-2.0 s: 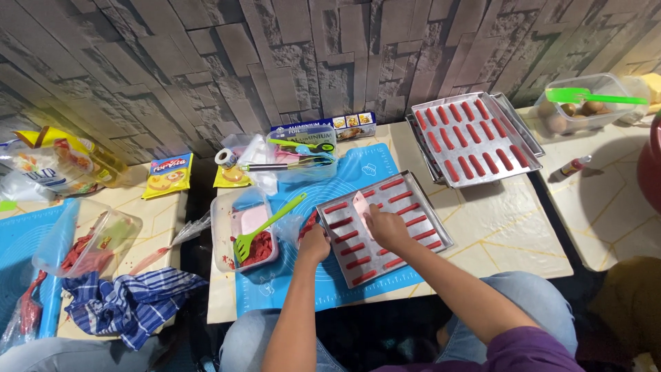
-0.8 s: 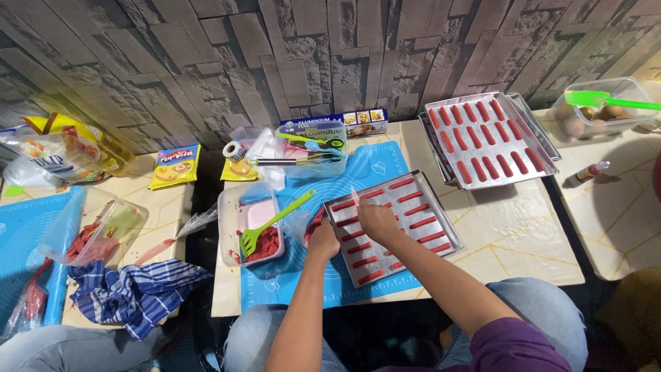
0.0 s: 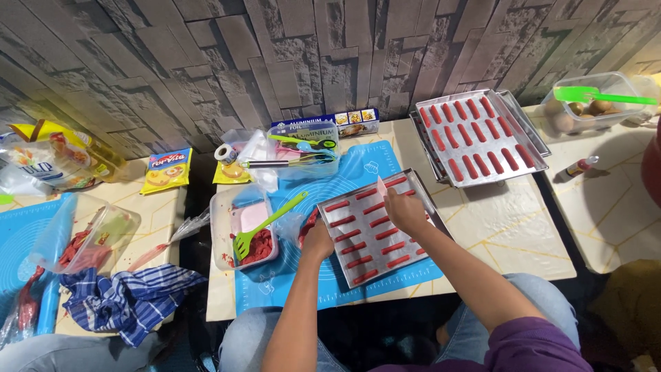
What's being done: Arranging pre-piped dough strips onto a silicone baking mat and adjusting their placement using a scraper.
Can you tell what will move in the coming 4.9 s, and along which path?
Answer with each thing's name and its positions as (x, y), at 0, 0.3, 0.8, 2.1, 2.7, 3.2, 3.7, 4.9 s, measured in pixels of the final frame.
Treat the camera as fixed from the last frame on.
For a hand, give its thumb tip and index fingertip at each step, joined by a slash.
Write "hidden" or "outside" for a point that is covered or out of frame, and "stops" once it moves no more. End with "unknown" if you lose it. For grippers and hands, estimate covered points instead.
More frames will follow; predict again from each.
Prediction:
pink plastic dough scraper: (381, 187) (378, 186) (384, 195) (397, 220) (402, 221) (396, 214) (427, 190) (379, 143)
left hand: (338, 237)/(331, 223) (340, 236)/(334, 222) (337, 237)/(330, 223) (337, 238)/(328, 235) (333, 238)/(326, 234) (333, 237)/(327, 234) (334, 237)/(320, 224) (341, 219)/(335, 217)
right hand: (384, 200)/(391, 196) (381, 199)/(384, 193) (389, 207)/(393, 203) (400, 236)/(405, 232) (405, 238)/(412, 231) (397, 228)/(403, 224) (429, 199)/(434, 195) (399, 172)/(395, 161)

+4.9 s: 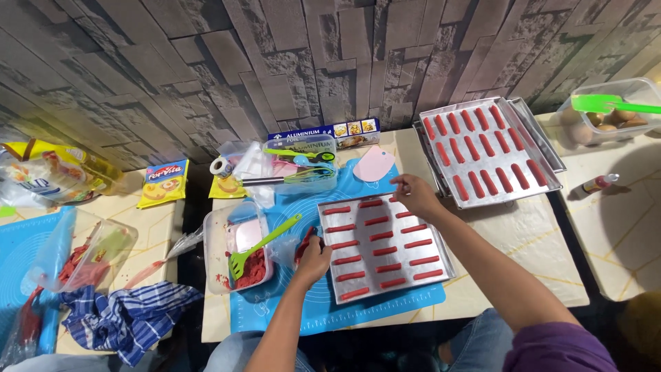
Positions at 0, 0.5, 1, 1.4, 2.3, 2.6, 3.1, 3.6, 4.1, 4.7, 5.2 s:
metal baking tray with three columns of red dough strips: (383, 246) (369, 238) (360, 219) (359, 215) (360, 211) (361, 211) (363, 213) (363, 215) (366, 215) (375, 224) (375, 206)
left hand: (332, 248)/(327, 243) (314, 239)/(313, 231) (303, 234)/(297, 224) (299, 233)/(294, 226) (297, 236)/(297, 229) (298, 235)/(298, 229) (300, 236)/(299, 230) (298, 237)/(298, 230) (301, 237)/(303, 230) (307, 234)/(307, 225) (308, 233)/(305, 225)
right hand: (394, 194)/(389, 182) (446, 212)/(434, 207) (443, 218)/(442, 216) (448, 232)/(450, 227) (430, 232)/(434, 228) (421, 232)/(425, 229) (413, 235)/(414, 234) (407, 213)/(414, 223) (448, 192)/(440, 206) (442, 190)/(430, 206) (452, 203)/(444, 202)

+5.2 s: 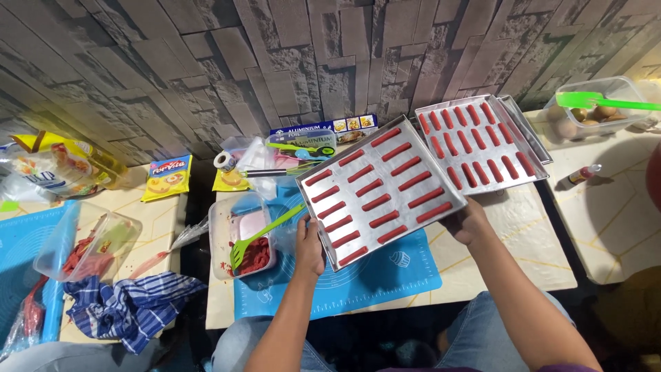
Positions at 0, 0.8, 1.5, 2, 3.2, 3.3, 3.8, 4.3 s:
metal baking tray with three columns of red dough strips: (379, 192) (377, 183) (400, 172) (472, 138) (481, 138) stops
left hand: (315, 215)/(312, 209) (316, 214)/(312, 205) (334, 219)/(332, 203) (332, 221)/(332, 207) (331, 219)/(330, 208) (331, 218)/(330, 208) (332, 219)/(332, 209) (349, 233)/(351, 222)
right hand: (453, 191)/(445, 190) (402, 224)/(397, 209) (431, 204)/(430, 189) (493, 168)/(500, 165) (500, 163)/(504, 174) (499, 164)/(499, 175) (500, 168)/(499, 179) (481, 173)/(480, 177)

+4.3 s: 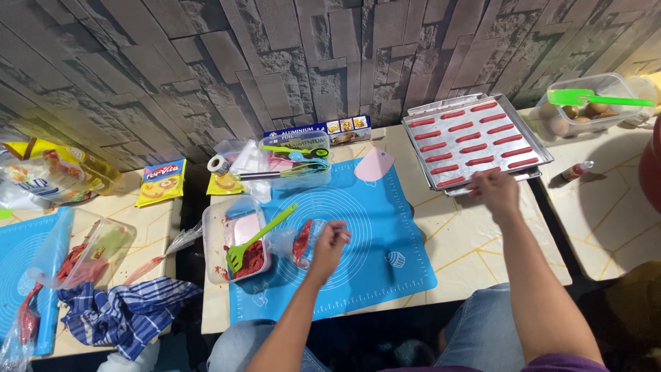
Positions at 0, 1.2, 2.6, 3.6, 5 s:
metal baking tray with three rows of red dough strips: (470, 187) (470, 187) (470, 187) (470, 187) (490, 183)
left hand: (344, 235)/(346, 224) (388, 304)/(390, 293) (387, 282)/(392, 274) (392, 319)/(396, 307) (293, 220)/(298, 216)
right hand: (475, 173)/(474, 177) (410, 232)/(425, 245) (411, 238)/(411, 216) (423, 253)/(407, 210) (473, 191)/(479, 190)

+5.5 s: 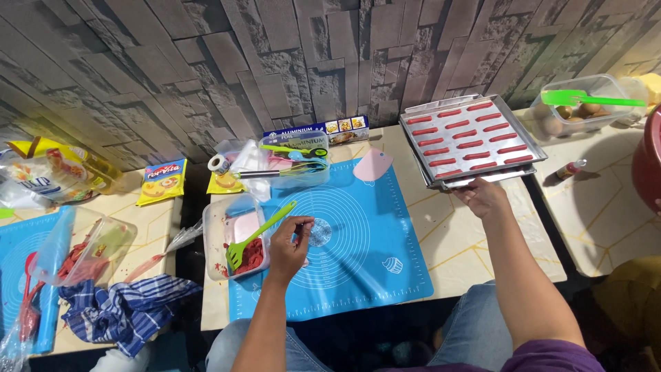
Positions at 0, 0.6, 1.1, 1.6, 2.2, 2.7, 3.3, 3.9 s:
metal baking tray with three columns of red dough strips: (470, 137) (471, 121) (467, 127) (467, 126) (468, 127) (472, 116) (470, 122) (464, 134)
clear piping bag with red dough: (301, 243) (301, 243) (301, 243) (301, 243) (301, 243) (301, 243) (298, 236) (323, 234)
metal baking tray with three rows of red dough strips: (484, 177) (483, 160) (478, 171) stops
left hand: (308, 223)/(312, 220) (311, 221)/(317, 220) (308, 222)/(314, 218) (301, 217)/(308, 211) (309, 216)/(320, 213) (325, 223)/(334, 221) (308, 244)/(297, 225) (335, 223)/(331, 220)
right hand: (469, 179)/(465, 177) (475, 170)/(472, 168) (472, 186)/(481, 184) (469, 168)/(474, 160) (450, 171)/(450, 166) (471, 153)/(468, 150) (466, 163)/(466, 160) (430, 190)/(425, 189)

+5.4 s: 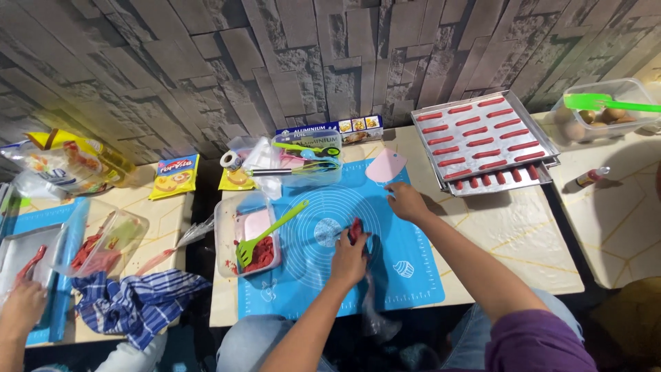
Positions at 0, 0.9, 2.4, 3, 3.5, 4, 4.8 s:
pink plastic dough scraper: (385, 165) (381, 170) (369, 235) (362, 234) (360, 223) (368, 204) (365, 238)
clear piping bag with red dough: (356, 234) (366, 218) (374, 247) (374, 250) (372, 246) (380, 249) (373, 230)
left hand: (365, 256)/(366, 238) (367, 251)/(362, 236) (369, 289)/(372, 277) (372, 292)/(375, 288) (373, 282)/(373, 290) (380, 307)/(384, 294) (371, 281)/(371, 273)
right hand: (391, 195)/(385, 187) (391, 161)/(377, 156) (383, 237)/(373, 231) (373, 241)/(367, 231) (366, 225)/(368, 223) (383, 206)/(375, 201) (378, 239)/(375, 238)

